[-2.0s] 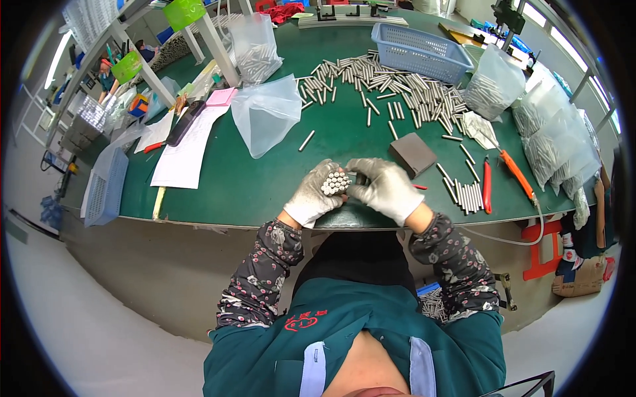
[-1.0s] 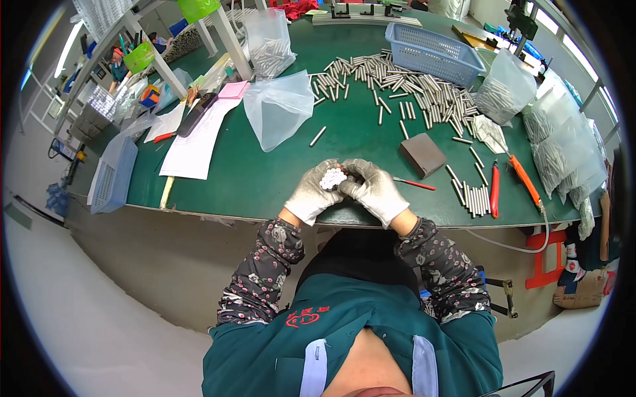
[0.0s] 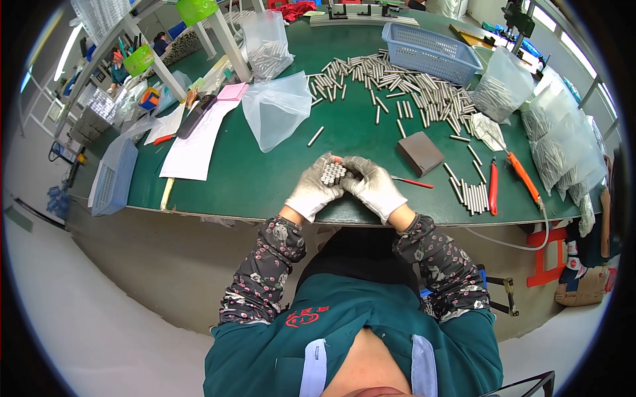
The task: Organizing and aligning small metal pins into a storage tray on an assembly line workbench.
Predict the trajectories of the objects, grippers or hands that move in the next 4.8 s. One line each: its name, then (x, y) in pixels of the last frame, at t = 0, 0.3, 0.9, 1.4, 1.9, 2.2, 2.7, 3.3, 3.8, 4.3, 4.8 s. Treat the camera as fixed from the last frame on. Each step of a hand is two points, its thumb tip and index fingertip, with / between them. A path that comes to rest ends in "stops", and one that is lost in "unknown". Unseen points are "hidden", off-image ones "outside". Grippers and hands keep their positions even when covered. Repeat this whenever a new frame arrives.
bundle of metal pins: (333, 174) (335, 174) (315, 190) (358, 198) (370, 265) (372, 266) (373, 267) (373, 267) (378, 271) (360, 195) (334, 163)
left hand: (345, 190)/(340, 159) (347, 189)/(341, 159) (322, 205)/(312, 168) (300, 193)/(295, 174) (286, 186)/(284, 171) (284, 190)/(282, 174) (282, 190)/(280, 174) (281, 189)/(279, 174) (377, 292)/(379, 235) (385, 204)/(373, 182) (341, 151)/(331, 141)
right hand: (341, 181)/(342, 162) (347, 177)/(348, 159) (316, 183)/(324, 177) (348, 178)/(350, 185) (369, 244)/(368, 252) (371, 248)/(371, 255) (372, 249)/(370, 255) (372, 250)/(372, 258) (375, 245)/(370, 253) (378, 186)/(362, 175) (366, 192)/(367, 165)

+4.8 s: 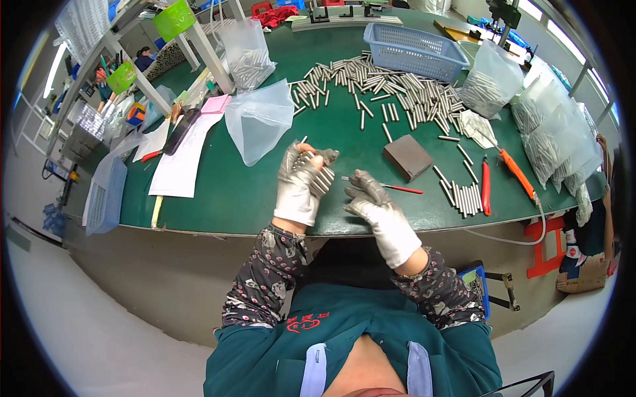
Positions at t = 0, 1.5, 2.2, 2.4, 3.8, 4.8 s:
gray-brown sanding block: (408, 158) (378, 138) (392, 162) (404, 159) stops
bundle of metal pins: (318, 175) (333, 185) (299, 168) (269, 153) hidden hidden
nearly empty clear plastic bag: (258, 120) (258, 120) (258, 120) (258, 120) (243, 119) (249, 127)
left hand: (324, 163)/(313, 152) (344, 201)/(326, 145) (304, 157)/(296, 147) (261, 136)/(255, 133) (210, 146)/(212, 134) (318, 193)/(317, 172)
right hand: (352, 203)/(352, 174) (360, 160)/(362, 148) (387, 168)/(386, 139) (311, 157)/(293, 145) (353, 176)/(357, 134) (448, 200)/(468, 186)

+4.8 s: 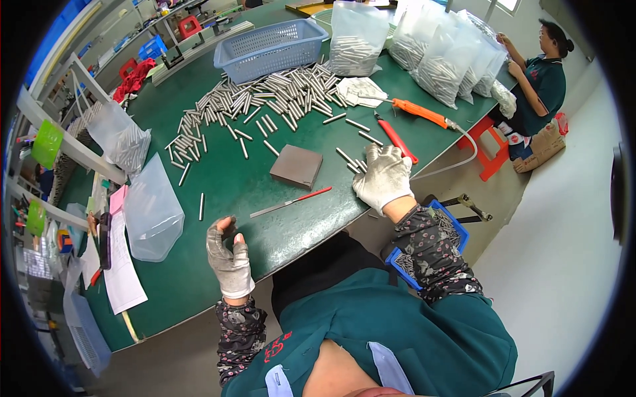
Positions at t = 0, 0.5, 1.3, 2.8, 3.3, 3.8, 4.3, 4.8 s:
bunch of metal pins: (376, 165) (380, 161) (373, 140) (413, 51) hidden hidden hidden hidden
single metal pin: (202, 206) (202, 206) (202, 206) (202, 206) (202, 206) (202, 206) (202, 206) (233, 193)
single metal pin: (334, 118) (334, 118) (334, 118) (334, 118) (334, 118) (334, 118) (341, 125) (258, 189)
left hand: (239, 238)/(227, 221) (244, 241)/(233, 225) (250, 243)/(245, 231) (241, 243)/(237, 241) (247, 254)/(243, 258) (245, 248)/(241, 242) (207, 223)/(197, 208) (229, 202)/(224, 186)
right hand: (363, 174)/(375, 151) (376, 171)/(374, 144) (372, 147)/(368, 136) (398, 52)/(399, 52) (385, 23)/(382, 29) (399, 31)/(396, 28) (342, 122)/(339, 123) (262, 187)/(261, 180)

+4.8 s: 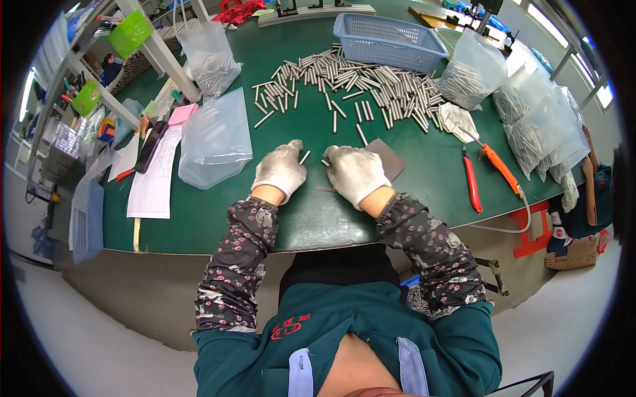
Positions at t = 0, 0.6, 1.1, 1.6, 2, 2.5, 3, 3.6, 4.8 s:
gray-brown sanding block: (384, 161) (481, 114) (490, 138) stops
red-handled flat file: (336, 190) (336, 190) (376, 199) (433, 173) (434, 176) stops
single metal pin: (330, 166) (343, 171) (358, 162) hidden hidden hidden hidden hidden hidden
handful of metal pins: hidden hidden hidden hidden (388, 118) (350, 190) (362, 198) stops
left hand: (295, 165)/(296, 148) (333, 171)/(332, 153) (339, 168)/(354, 155) (351, 189)/(350, 174) (344, 177)/(343, 156) (352, 202)/(353, 170) (362, 225)/(351, 181) (360, 227)/(359, 182) (340, 211)/(346, 181)
right hand: (335, 166)/(337, 159) (474, 122)/(490, 104) (392, 201)/(391, 198) (429, 173)/(434, 167) (361, 129)/(373, 107) (363, 197)/(358, 172) (368, 215)/(373, 169) (379, 225)/(379, 180) (370, 242)/(366, 215)

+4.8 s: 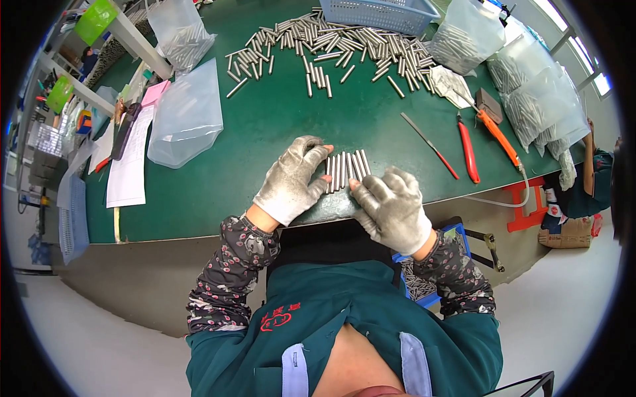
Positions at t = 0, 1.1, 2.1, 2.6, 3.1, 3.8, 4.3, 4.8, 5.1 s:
handful of metal pins: (347, 170) (345, 175) (335, 178) (320, 195) (325, 200) (312, 195) stops
small handful of metal pins: (318, 79) (318, 79) (318, 79) (318, 79) (326, 99) (368, 175) (362, 170) (366, 165) (381, 167)
left hand: (324, 182)/(329, 148) (311, 185)/(324, 178) (330, 202)/(327, 155) (331, 223)/(343, 175) (333, 222)/(347, 185) (334, 162)/(356, 138) (346, 170)/(361, 147) (350, 166)/(357, 148) (343, 155)/(341, 148)
right hand: (359, 216)/(353, 185) (383, 212)/(378, 206) (339, 197)/(333, 157) (326, 129)/(325, 96) (318, 116)/(315, 94) (389, 198)/(387, 163) (382, 175)/(381, 156) (387, 159)/(386, 152) (412, 163)/(398, 157)

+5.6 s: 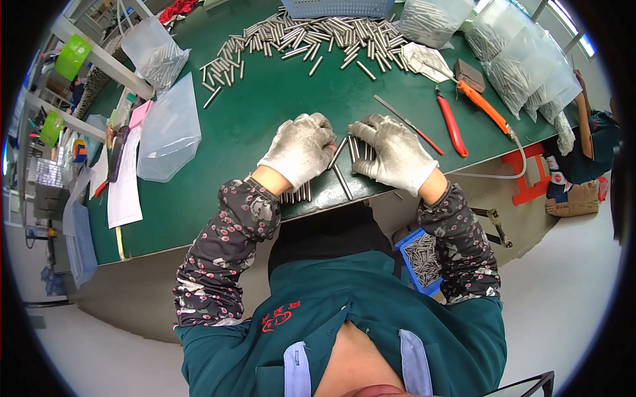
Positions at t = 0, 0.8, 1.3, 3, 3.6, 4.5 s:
handful of metal pins: (295, 193) (295, 193) (300, 185) (308, 183) (304, 179) (301, 192)
small handful of metal pins: (358, 149) (349, 161) (342, 169) hidden hidden hidden
few metal pins: hidden hidden hidden (389, 67) (349, 127) (353, 147)
left hand: (330, 149)/(327, 144) (327, 172)/(333, 168) (321, 214)/(307, 146) (312, 238)/(329, 189) (308, 231)/(326, 184) (337, 154)/(340, 139)
right hand: (359, 161)/(355, 131) (351, 163)/(344, 153) (347, 192)/(339, 145) (377, 70)/(395, 58) (358, 132)/(352, 117) (376, 144)/(374, 137)

